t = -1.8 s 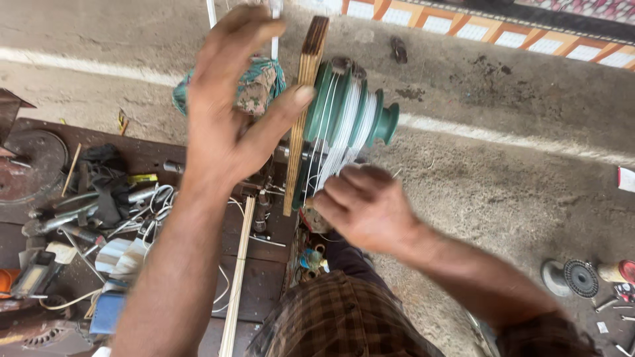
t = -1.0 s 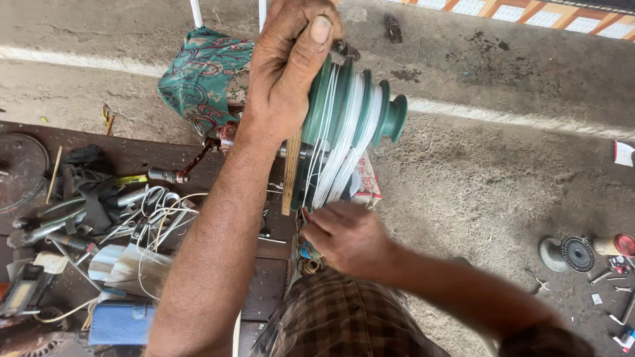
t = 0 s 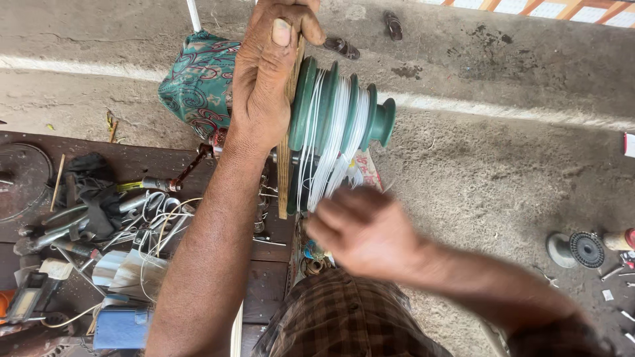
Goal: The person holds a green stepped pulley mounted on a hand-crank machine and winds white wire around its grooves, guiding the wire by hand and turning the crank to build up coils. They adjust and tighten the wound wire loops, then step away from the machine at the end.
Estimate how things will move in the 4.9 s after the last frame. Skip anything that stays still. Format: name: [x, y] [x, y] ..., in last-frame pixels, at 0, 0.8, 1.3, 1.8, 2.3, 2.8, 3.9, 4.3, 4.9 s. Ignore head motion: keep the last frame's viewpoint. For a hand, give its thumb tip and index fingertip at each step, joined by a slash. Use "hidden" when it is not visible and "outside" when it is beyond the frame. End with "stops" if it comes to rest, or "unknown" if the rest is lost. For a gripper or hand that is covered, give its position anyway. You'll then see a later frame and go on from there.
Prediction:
green stepped pulley on wooden board: [334, 117] [333, 118] [333, 118] [334, 117] [332, 118] [332, 114] [309, 114] [333, 118] [330, 115]
white wire: [329, 144] [329, 146] [329, 148] [333, 150] [332, 149] [332, 146] [317, 150] [333, 149] [326, 138]
left hand: [277, 36]/[309, 41] [283, 41]/[316, 46] [286, 47]/[318, 36] [288, 45]/[319, 38] [286, 45]/[321, 45] [288, 43]/[320, 37] [284, 48]/[317, 47] [287, 50]/[320, 43] [284, 46]/[317, 41]
right hand: [315, 220]/[328, 223] [305, 242]/[316, 242] [354, 40]/[368, 44] [307, 239]/[315, 242] [343, 67]/[356, 73] [313, 232]/[321, 230] [325, 125]/[351, 118] [340, 139]/[335, 134] [320, 210]/[327, 211]

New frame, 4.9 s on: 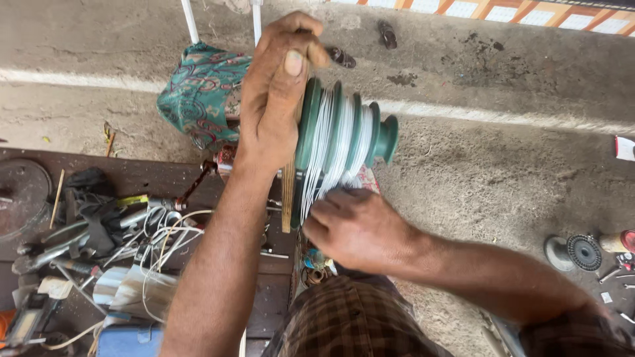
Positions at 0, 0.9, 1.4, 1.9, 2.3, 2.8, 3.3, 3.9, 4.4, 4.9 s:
green stepped pulley on wooden board: [337, 133] [323, 134] [326, 143] [339, 138] [340, 141] [338, 142] [336, 139] [339, 138] [329, 138] [339, 137]
white wire: [329, 151] [323, 169] [331, 165] [331, 159] [329, 160] [326, 162] [325, 159] [334, 156] [329, 162] [335, 157]
left hand: [293, 68]/[323, 61] [296, 72]/[322, 70] [308, 73]/[319, 73] [313, 74]/[323, 71] [336, 92]/[319, 75] [338, 92]/[322, 66] [325, 98]/[322, 69] [333, 93]/[325, 67] [318, 79]/[324, 72] [298, 79]/[325, 64]
right hand: [325, 222]/[332, 224] [316, 144]/[358, 114] [352, 143]/[397, 119] [340, 70]/[376, 61] [357, 65]/[403, 7] [356, 76]/[381, 71] [340, 43]/[368, 31] [319, 217]/[320, 213] [340, 151]/[386, 139] [332, 217]/[336, 207]

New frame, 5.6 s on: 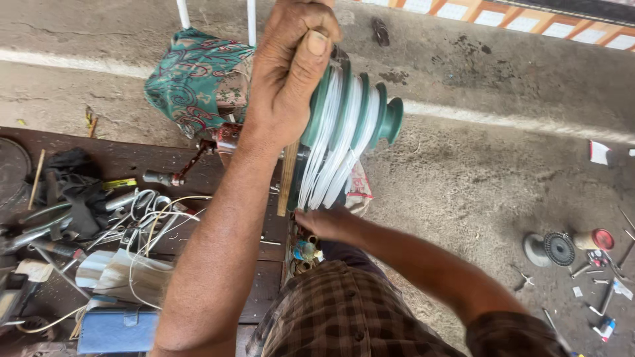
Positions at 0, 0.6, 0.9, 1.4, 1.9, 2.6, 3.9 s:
left hand: [317, 42]/[334, 47] [322, 44]/[336, 50] [307, 47]/[334, 41] [310, 53]/[335, 41] [311, 44]/[335, 39] [309, 47]/[332, 43] [307, 52]/[335, 44]
right hand: [306, 229]/[304, 224] [314, 240]/[316, 241] [360, 57]/[381, 57] [301, 242]/[308, 249] [292, 206]/[296, 202] [342, 181]/[361, 184] [317, 157]/[319, 161]

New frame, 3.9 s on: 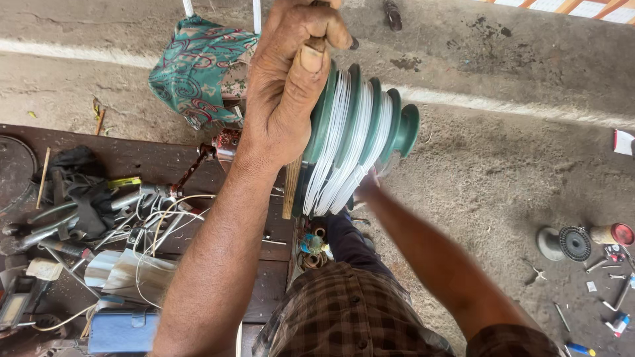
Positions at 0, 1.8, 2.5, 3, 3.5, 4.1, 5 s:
right hand: [324, 155]/[326, 158] [315, 225]/[314, 220] [317, 140]/[321, 145] [387, 155]/[388, 143] [316, 229]/[331, 243] [358, 35]/[370, 42] [350, 55]/[358, 67]

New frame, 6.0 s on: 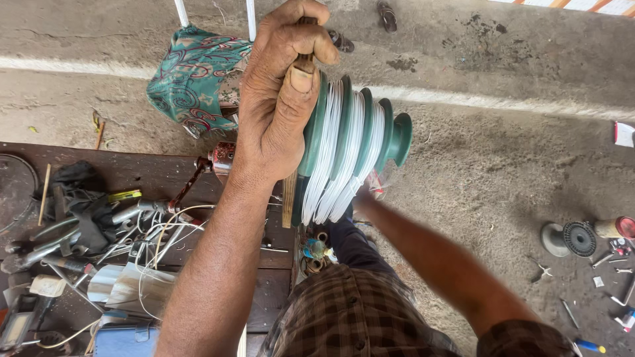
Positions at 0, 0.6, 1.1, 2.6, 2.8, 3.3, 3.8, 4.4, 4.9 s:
right hand: [312, 170]/[317, 181] [379, 22]/[406, 12] [306, 265]/[321, 264] [305, 228]/[315, 239] [324, 252]/[338, 252] [313, 147]/[314, 145] [345, 139]/[374, 128] [316, 259]/[328, 262] [320, 118]/[331, 122]

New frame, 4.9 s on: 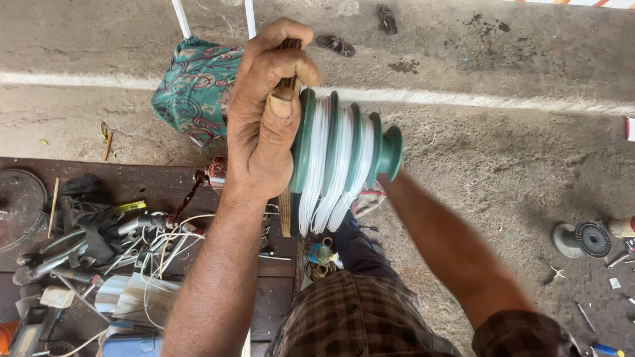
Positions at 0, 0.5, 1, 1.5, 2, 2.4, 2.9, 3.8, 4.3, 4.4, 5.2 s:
white wire: [325, 167] [319, 162] [331, 168] [320, 166] [326, 164] [321, 176] [325, 166] [322, 164] [338, 165] [338, 165] [323, 166]
left hand: [286, 108]/[315, 78] [282, 102]/[312, 81] [284, 102]/[319, 74] [276, 104]/[311, 83] [283, 103]/[312, 78] [292, 92]/[318, 70] [285, 99]/[315, 76] [292, 98]/[318, 73] stops
right hand: [319, 125]/[330, 130] [341, 201]/[351, 195] [310, 245]/[318, 246] [355, 47]/[355, 50] [313, 283]/[326, 274] [306, 154]/[348, 118] [312, 45]/[363, 2] [340, 178]/[371, 155] [307, 228]/[316, 233] [309, 267]/[325, 273] [298, 118]/[335, 85]

